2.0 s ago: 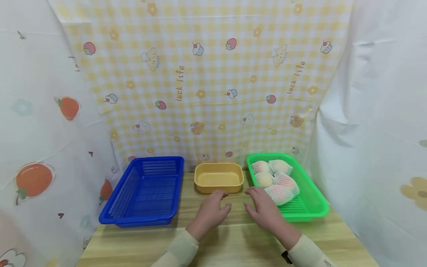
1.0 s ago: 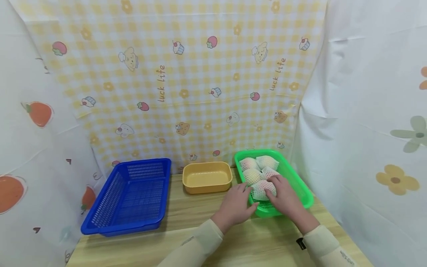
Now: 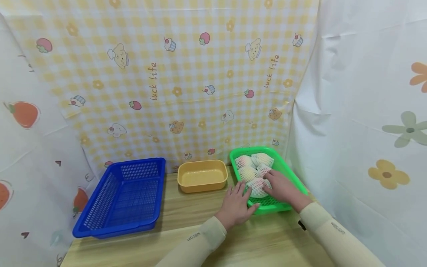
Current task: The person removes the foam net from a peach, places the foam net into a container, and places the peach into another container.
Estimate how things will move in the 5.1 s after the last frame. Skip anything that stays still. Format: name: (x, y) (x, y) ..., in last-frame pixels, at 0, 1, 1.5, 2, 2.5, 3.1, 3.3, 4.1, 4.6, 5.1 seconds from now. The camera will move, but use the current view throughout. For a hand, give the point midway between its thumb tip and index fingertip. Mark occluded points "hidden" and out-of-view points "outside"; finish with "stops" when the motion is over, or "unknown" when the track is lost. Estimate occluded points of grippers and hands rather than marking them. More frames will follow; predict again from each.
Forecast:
pink peach: (260, 188) (257, 188) (256, 189) (256, 189) (257, 187) (263, 180) (264, 178) (262, 177) (251, 177) (235, 184)
white foam net: (258, 188) (256, 188) (255, 189) (254, 190) (255, 188) (262, 180) (263, 178) (260, 177) (250, 177) (233, 184)
right hand: (261, 184) (254, 190) (255, 191) (254, 192) (256, 190) (262, 183) (263, 182) (260, 180) (253, 180) (235, 186)

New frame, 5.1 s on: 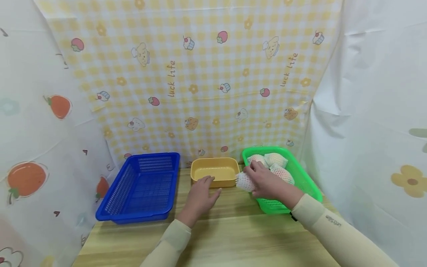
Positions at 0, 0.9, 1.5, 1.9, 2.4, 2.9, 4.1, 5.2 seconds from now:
pink peach: (248, 182) (224, 188) (216, 201) (214, 202) (214, 202) (214, 200) (217, 199) (217, 198)
white foam net: (246, 182) (222, 188) (214, 201) (213, 202) (212, 202) (212, 200) stops
left hand: (215, 185) (202, 184) (200, 185) (201, 185) (200, 186) (200, 185) (200, 189) (199, 190)
right hand: (247, 184) (223, 191) (214, 204) (213, 205) (210, 204) (209, 201) (220, 192) (213, 198)

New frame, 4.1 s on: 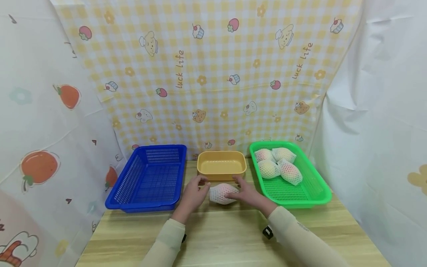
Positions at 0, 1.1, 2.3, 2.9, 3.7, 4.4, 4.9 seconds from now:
pink peach: (223, 194) (224, 192) (225, 185) (221, 187) (219, 187) (215, 183) (212, 184)
white foam net: (223, 194) (222, 192) (223, 186) (220, 187) (218, 187) (219, 183) (219, 182)
left hand: (207, 183) (206, 184) (215, 186) (217, 186) (217, 184) (213, 183) (210, 183)
right hand: (227, 187) (220, 192) (221, 186) (218, 188) (216, 189) (219, 185) (223, 186)

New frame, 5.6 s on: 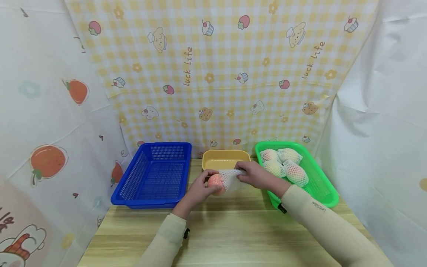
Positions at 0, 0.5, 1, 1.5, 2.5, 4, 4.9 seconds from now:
white foam net: (228, 178) (229, 161) (221, 150) (216, 148) (214, 164) (217, 166) (222, 166)
right hand: (233, 176) (232, 159) (224, 150) (220, 149) (218, 168) (217, 164) (227, 173)

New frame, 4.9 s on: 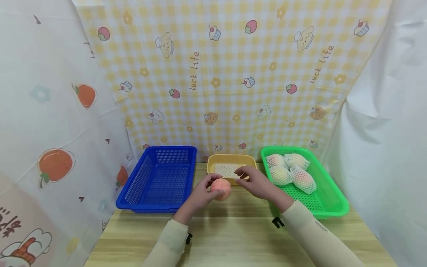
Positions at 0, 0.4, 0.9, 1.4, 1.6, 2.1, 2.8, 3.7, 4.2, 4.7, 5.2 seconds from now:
pink peach: (221, 189) (220, 190) (221, 191) (216, 190) (210, 188) (192, 172) (175, 161) (162, 154) (162, 160) (164, 164) (163, 165)
left hand: (221, 184) (220, 185) (221, 185) (216, 185) (209, 184) (191, 169) (174, 156) (158, 148) (157, 158) stops
right hand: (233, 178) (233, 185) (234, 187) (236, 191) (237, 193) (237, 196) (238, 197) (238, 201) (240, 202) (243, 203) (245, 205)

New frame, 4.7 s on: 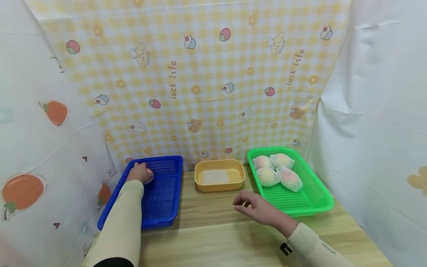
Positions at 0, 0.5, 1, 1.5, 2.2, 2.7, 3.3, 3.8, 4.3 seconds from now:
left hand: (144, 172) (142, 172) (142, 171) (145, 164) (177, 165) (211, 195) (220, 206) (224, 205) (243, 203)
right hand: (232, 208) (233, 210) (233, 212) (232, 212) (232, 213) (232, 213) (233, 212) (237, 211) (256, 202)

